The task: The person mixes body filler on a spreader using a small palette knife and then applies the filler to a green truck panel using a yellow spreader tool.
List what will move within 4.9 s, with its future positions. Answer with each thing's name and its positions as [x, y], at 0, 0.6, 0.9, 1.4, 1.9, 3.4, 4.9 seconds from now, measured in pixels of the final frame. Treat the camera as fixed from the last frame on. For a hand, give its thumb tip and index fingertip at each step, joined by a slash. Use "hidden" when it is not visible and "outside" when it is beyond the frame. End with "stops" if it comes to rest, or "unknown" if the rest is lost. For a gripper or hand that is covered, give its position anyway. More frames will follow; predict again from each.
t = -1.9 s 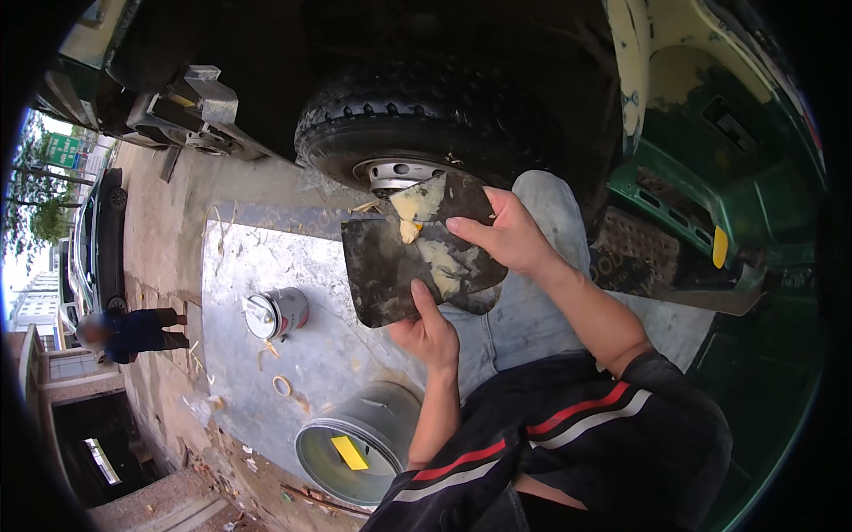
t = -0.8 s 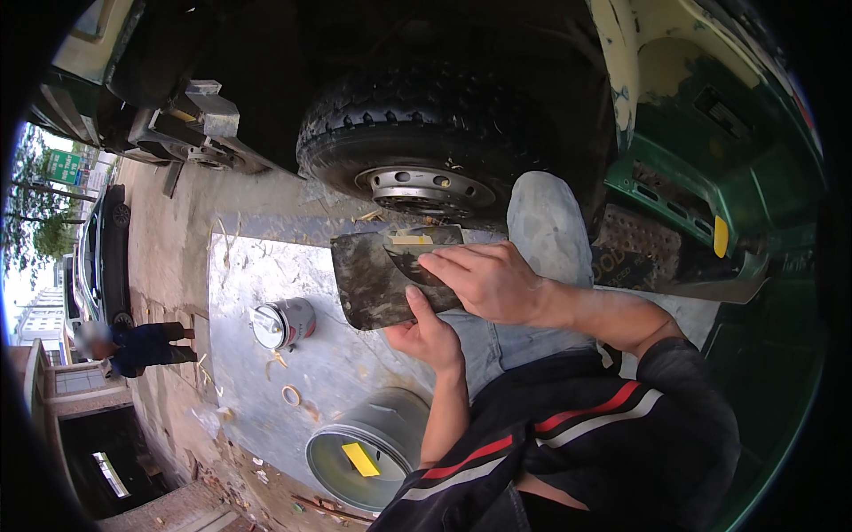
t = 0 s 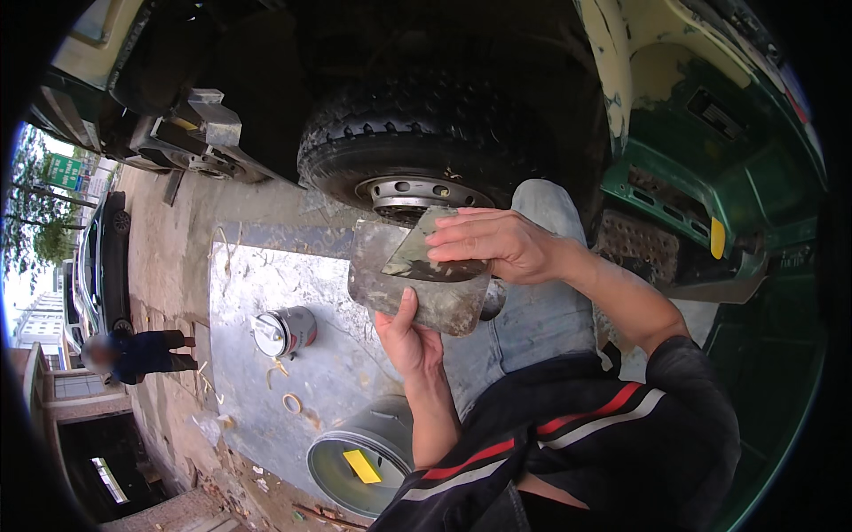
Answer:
large dark metal putty blade: [413, 286] [379, 281] [400, 296] [407, 289] [389, 280] [388, 289] [381, 290]
smaller filler-stained metal scraper: [437, 246] [498, 230] [459, 261] [440, 247] [525, 207] [435, 260] [480, 239]
left hand: [412, 291]/[391, 269] [388, 307]/[368, 289] [420, 314]/[413, 295] [406, 301]/[389, 281] [398, 298]/[381, 282] [411, 297]/[401, 284] [411, 307]/[391, 291]
right hand: [480, 263]/[441, 257] [520, 201]/[504, 195] [469, 227]/[454, 221] [485, 252]/[455, 240] [538, 208]/[526, 196] [472, 275]/[445, 256] [503, 208]/[482, 201]

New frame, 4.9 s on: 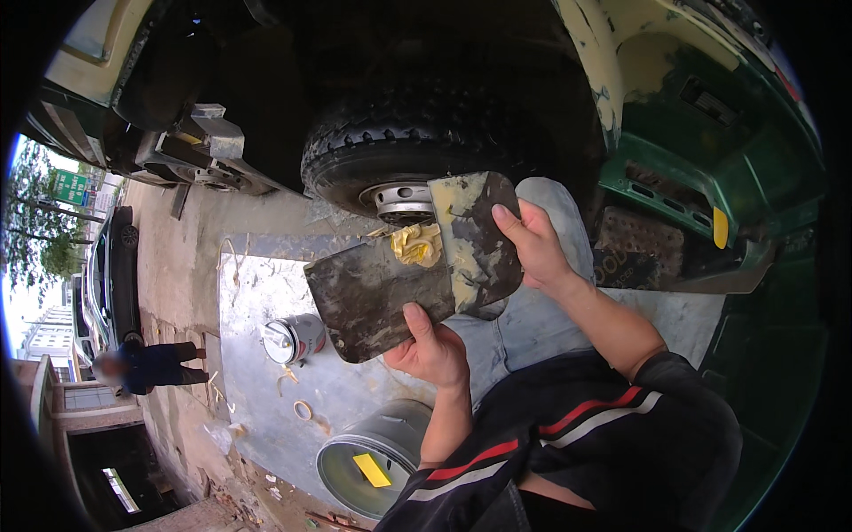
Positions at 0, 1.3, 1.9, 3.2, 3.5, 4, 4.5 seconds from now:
large dark metal putty blade: [381, 293] [412, 283] [382, 282] [408, 272] [419, 280] [365, 279] [385, 277]
smaller filler-stained metal scraper: [477, 239] [462, 226] [442, 271] [439, 241] [446, 244] [493, 206] [461, 216]
left hand: [410, 308]/[390, 293] [435, 287]/[417, 273] [416, 286]/[409, 273] [415, 284]/[395, 265] [418, 283]/[398, 258] [380, 300]/[355, 283] [389, 307]/[383, 284]
right hand: [497, 207]/[477, 202] [479, 242]/[467, 219] [471, 285]/[450, 257] [489, 250]/[456, 238] [490, 260]/[450, 248] [522, 173]/[499, 175] [493, 182]/[470, 180]

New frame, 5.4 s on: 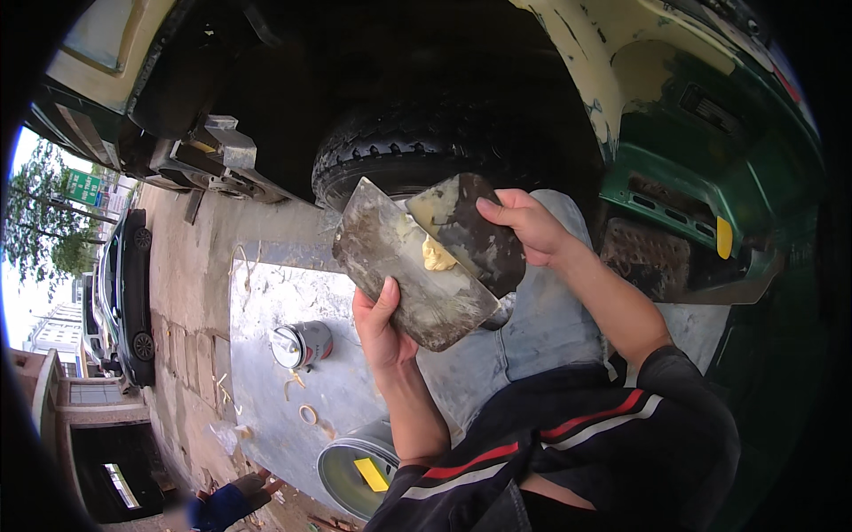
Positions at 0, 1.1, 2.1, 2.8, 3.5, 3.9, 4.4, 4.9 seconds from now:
large dark metal putty blade: [410, 267] [374, 268] [385, 267] [385, 272] [376, 274] [369, 292] [376, 291] [402, 281]
smaller filler-stained metal scraper: [473, 229] [498, 218] [436, 266] [436, 261] [468, 207] [468, 230] [454, 246] [471, 184]
left hand: [389, 282]/[380, 252] [389, 283]/[371, 269] [415, 274]/[414, 261] [414, 277]/[406, 264] [379, 290]/[360, 271] [400, 301]/[378, 289] [409, 302]/[398, 287] [396, 293]/[389, 273]
right hand: [483, 209]/[466, 210] [510, 203]/[502, 200] [462, 265]/[441, 241] [466, 268]/[443, 247] [526, 212]/[503, 201] [485, 204]/[468, 198] [465, 220]/[449, 215] [483, 203]/[468, 188]

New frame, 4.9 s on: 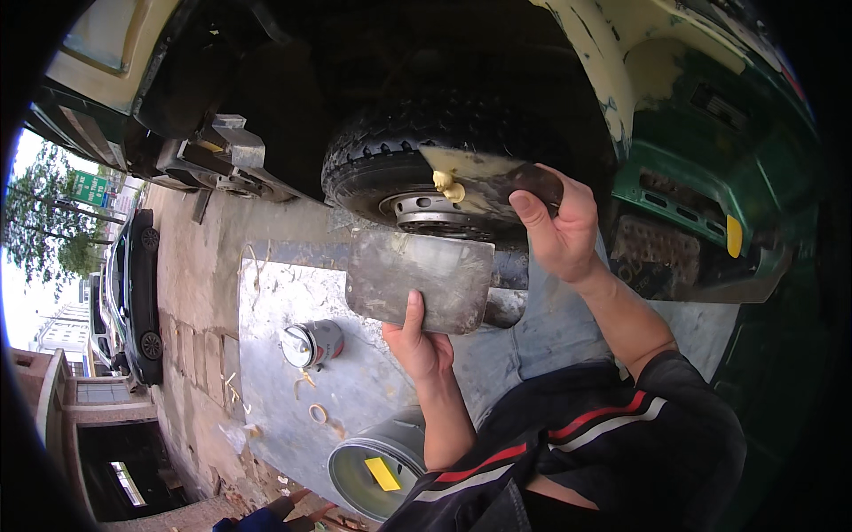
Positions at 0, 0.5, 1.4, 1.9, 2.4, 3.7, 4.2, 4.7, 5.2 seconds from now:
large dark metal putty blade: [418, 281] [416, 270] [399, 269] [393, 277] [377, 271] [407, 271] [436, 270] [398, 273] [411, 257]
smaller filler-stained metal scraper: [490, 184] [487, 237] [454, 268] [443, 263] [437, 257] [496, 233] [472, 238] [550, 202] [473, 262]
left hand: [412, 293]/[404, 273] [420, 286]/[399, 264] [439, 272]/[436, 261] [429, 279]/[425, 267] [424, 278]/[413, 269] [444, 289]/[436, 271] [435, 280]/[422, 258] [418, 289]/[394, 269] [459, 267]/[451, 254]
right hand: [503, 203]/[487, 187] [534, 243]/[496, 237] [475, 283]/[457, 253] [473, 275]/[453, 249] [464, 277]/[456, 254] [515, 206]/[498, 201] [523, 250]/[494, 233] [568, 213]/[554, 199] [500, 279]/[486, 243]

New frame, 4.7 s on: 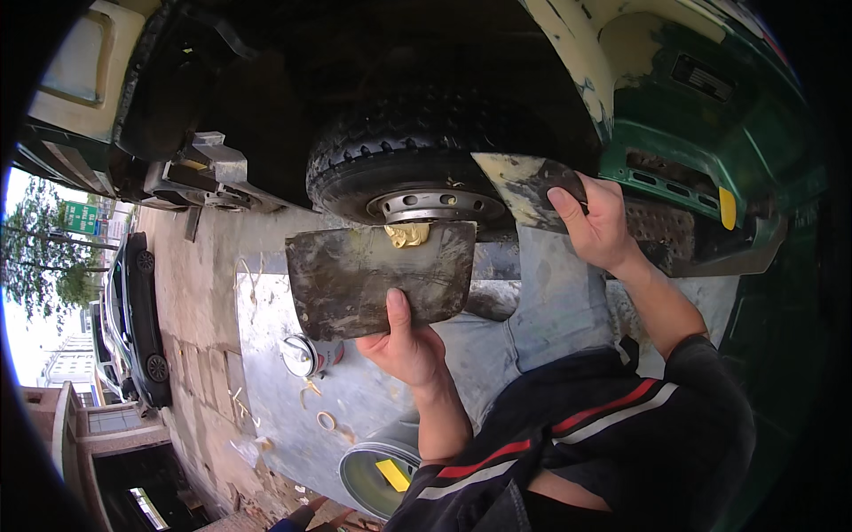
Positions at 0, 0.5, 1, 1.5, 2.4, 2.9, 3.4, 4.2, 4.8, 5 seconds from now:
large dark metal putty blade: [382, 278] [395, 260] [392, 262] [394, 263] [381, 259] [407, 269] [404, 245] [417, 222] [406, 279] [451, 279]
smaller filler-stained metal scraper: [530, 192] [456, 260] [453, 240] [455, 243] [505, 187] [483, 220] [470, 226] [531, 217] [473, 201] [470, 225]
left hand: [403, 292]/[377, 274] [444, 266]/[435, 253] [434, 267]/[428, 253] [432, 266]/[425, 252] [395, 281]/[369, 256] [442, 290]/[431, 268] [431, 263]/[412, 241] [417, 241]/[397, 214] [403, 294]/[408, 267] [443, 288]/[451, 265]
right hand: [550, 201]/[534, 187] [486, 275]/[467, 240] [483, 255]/[464, 231] [489, 251]/[470, 227] [558, 187]/[542, 174] [503, 185]/[481, 184] [522, 248]/[481, 235] [509, 210]/[496, 221] [487, 200]/[488, 192] [478, 256]/[472, 233]

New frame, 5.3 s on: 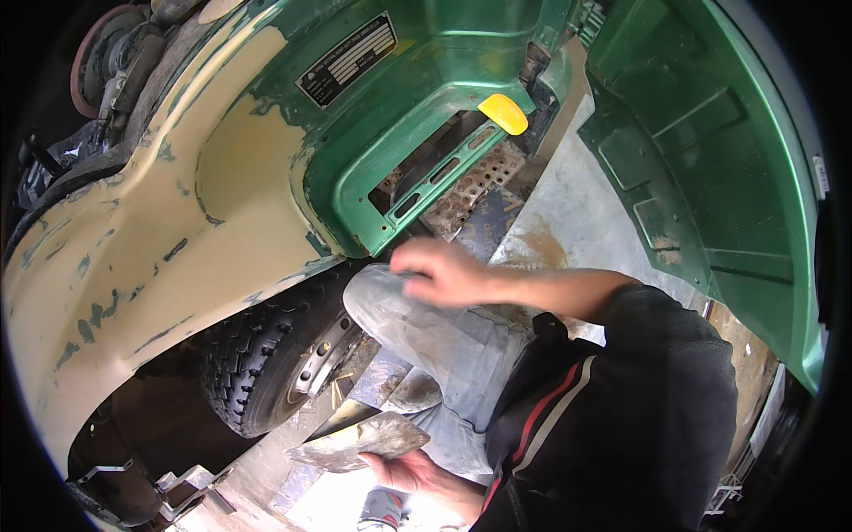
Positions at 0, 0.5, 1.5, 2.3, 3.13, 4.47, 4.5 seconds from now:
large dark metal putty blade: [362, 443] [346, 453] [319, 454] [293, 459] [271, 452] [306, 399] [306, 399]
smaller filler-stained metal scraper: [339, 422] [326, 425] [298, 421] [255, 438] [243, 429] [293, 379] [293, 379]
rounded yellow plastic spreader: [503, 113] [507, 106] [394, 321] [295, 401] [280, 319] [308, 45] [305, 48]
left hand: [359, 460]/[349, 433] [350, 465]/[336, 448] [325, 467]/[311, 454] [301, 447]/[267, 462] [287, 458]/[263, 454] [305, 409]/[299, 385] [305, 409]/[299, 385]
right hand: [424, 280]/[414, 263] [502, 118]/[507, 106] [396, 312]/[393, 306] [291, 407]/[287, 395] [276, 321]/[260, 285] [303, 46]/[312, 31] [300, 48]/[308, 33]

